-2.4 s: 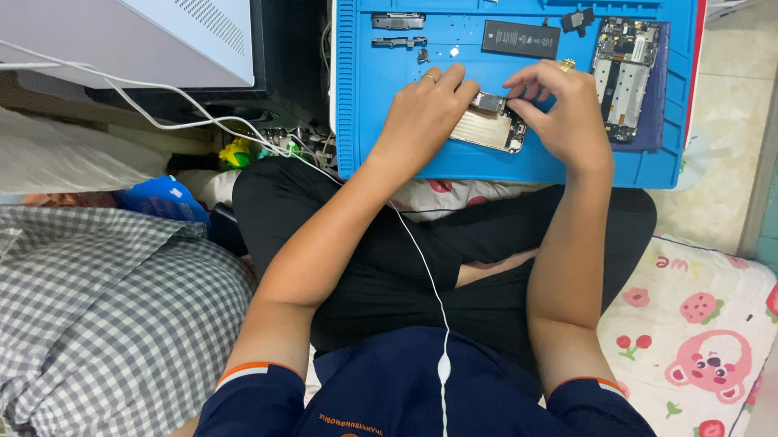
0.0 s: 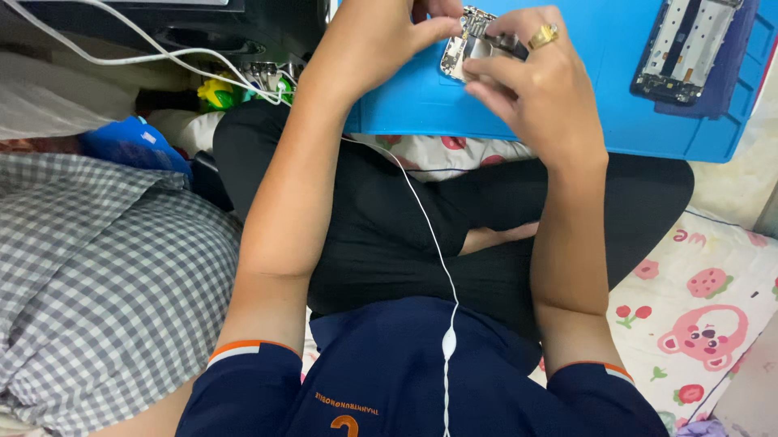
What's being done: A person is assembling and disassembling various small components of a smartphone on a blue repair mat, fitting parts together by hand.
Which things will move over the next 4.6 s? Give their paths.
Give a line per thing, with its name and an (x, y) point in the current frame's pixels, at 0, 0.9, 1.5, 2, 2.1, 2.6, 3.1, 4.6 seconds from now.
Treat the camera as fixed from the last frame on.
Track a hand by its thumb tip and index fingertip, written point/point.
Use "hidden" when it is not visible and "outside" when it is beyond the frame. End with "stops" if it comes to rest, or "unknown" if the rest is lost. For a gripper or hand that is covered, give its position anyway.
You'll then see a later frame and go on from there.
silver phone rear housing: (489, 61) (492, 62) (498, 64) (498, 60) (507, 62) (535, 59) (542, 55) (547, 59)
phone logic board: (501, 39) (501, 36) (504, 36) (507, 35) (506, 38) (512, 30) (524, 26) (528, 23)
left hand: (456, 23)/(449, 15) (434, 60)/(451, 42) (439, 55)/(451, 44) (442, 55)/(447, 47) (462, 64)/(460, 49) (470, 51)/(453, 64) (471, 45)/(448, 54) (472, 46)/(455, 52)
right hand: (470, 78)/(474, 67) (471, 83)/(473, 67) (472, 81)/(474, 69) (475, 76)/(475, 68) (476, 78)/(475, 68) (483, 76)/(476, 64) (494, 73)/(494, 64) (495, 71)/(494, 52)

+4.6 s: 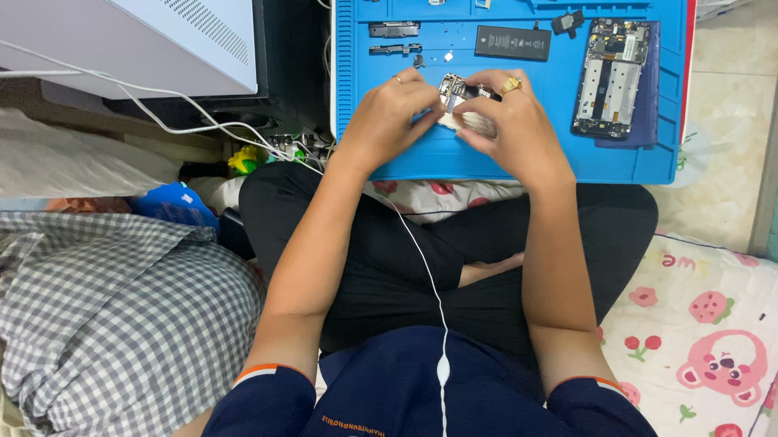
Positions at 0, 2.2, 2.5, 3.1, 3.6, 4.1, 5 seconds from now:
phone logic board: (479, 91) (511, 109) (511, 109) (496, 101) (483, 94) (480, 94) (488, 95)
left hand: (440, 110)/(427, 115) (396, 91)/(391, 90) (397, 94)/(392, 92) unknown
right hand: (462, 127)/(458, 113) (421, 107)/(422, 80) (413, 113)/(412, 86) (445, 100)/(446, 76) (485, 101)/(496, 89) (488, 96)/(495, 97) (489, 98)/(505, 93)

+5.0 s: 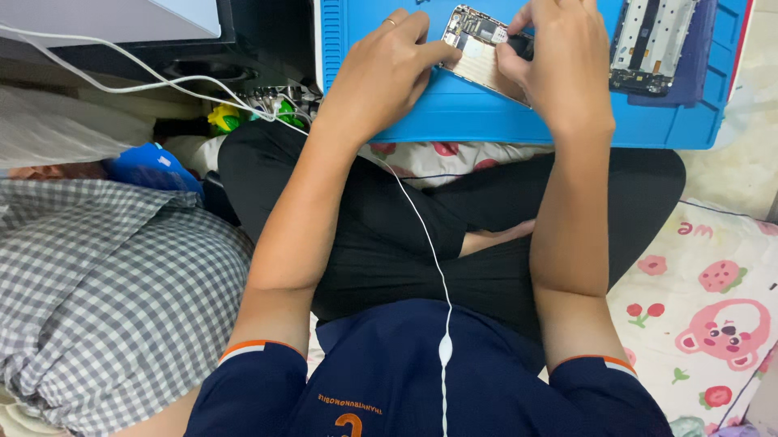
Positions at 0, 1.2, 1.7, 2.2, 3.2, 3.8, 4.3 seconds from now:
silver phone rear housing: (496, 58) (487, 59) (482, 57) (483, 58) (509, 49) (505, 51) (504, 53)
phone logic board: (504, 35) (498, 34) (493, 32) (483, 33) (498, 32) (492, 30) hidden
left hand: (429, 59)/(449, 50) (431, 42)/(421, 45) unknown
right hand: (505, 39)/(524, 33) (501, 47)/(506, 19) (498, 43)/(497, 14) (460, 85)/(480, 9) (480, 88)/(488, 27) (468, 39)/(479, 8) (464, 17)/(464, 29)

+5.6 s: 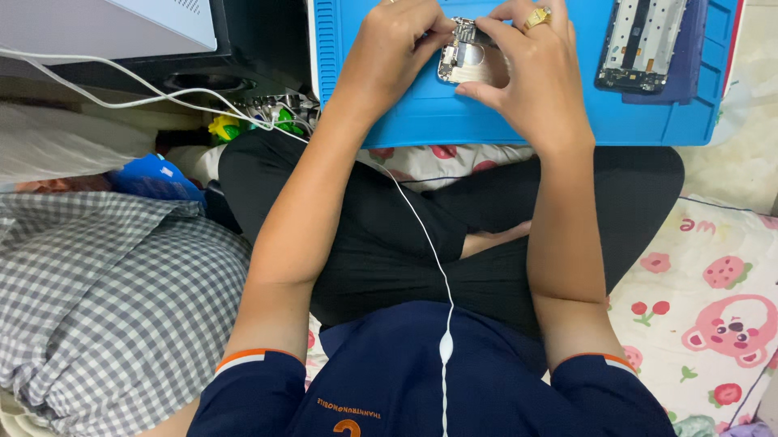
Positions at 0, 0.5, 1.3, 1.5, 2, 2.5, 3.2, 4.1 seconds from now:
left hand: (450, 32)/(430, 41) (458, 30)/(429, 46) (448, 38)/(442, 38) (455, 35)/(440, 42) (455, 35)/(441, 41) (453, 34)/(441, 39) (450, 38)/(443, 37) (446, 28)/(441, 24)

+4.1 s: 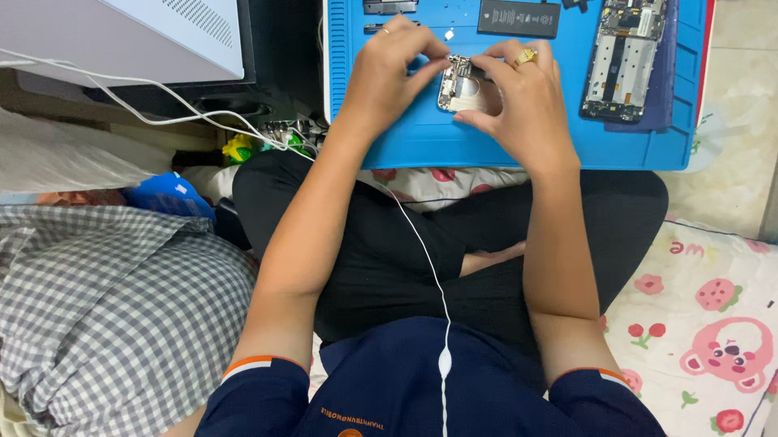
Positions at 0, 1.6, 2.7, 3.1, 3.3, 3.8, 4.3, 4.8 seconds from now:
phone logic board: (477, 72) (488, 71) (491, 64) (526, 39) (516, 45) (466, 63) (477, 56) (398, 22)
right hand: (458, 118)/(473, 61) (494, 78)/(504, 64) (505, 52)/(511, 58) (554, 36)/(540, 41) (543, 36)/(533, 39) (472, 69)/(476, 58) (478, 76)/(474, 70) (488, 71)/(476, 54)

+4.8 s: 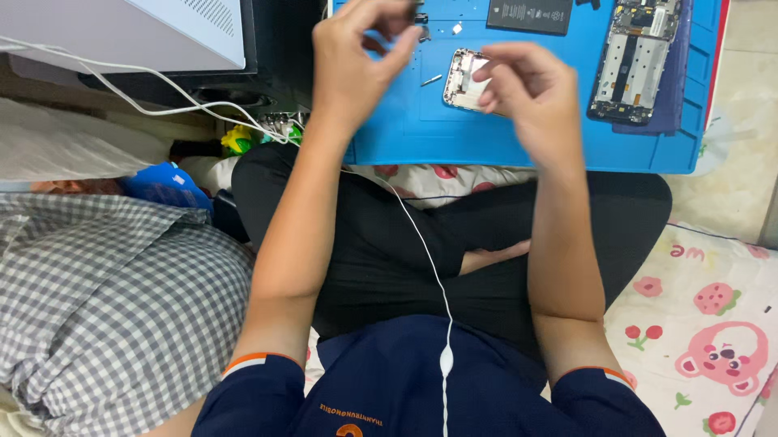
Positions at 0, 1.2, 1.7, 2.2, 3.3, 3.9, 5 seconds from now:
phone logic board: (404, 15) (390, 52) (393, 50) stops
left hand: (417, 34)/(412, 21) (399, 72)/(369, 63) (428, 52)/(413, 47) (444, 71)/(432, 67) (445, 56)/(437, 57) (481, 32)/(495, 20) (487, 61)/(491, 65)
right hand: (493, 67)/(482, 50) (641, 336)/(615, 329) unknown

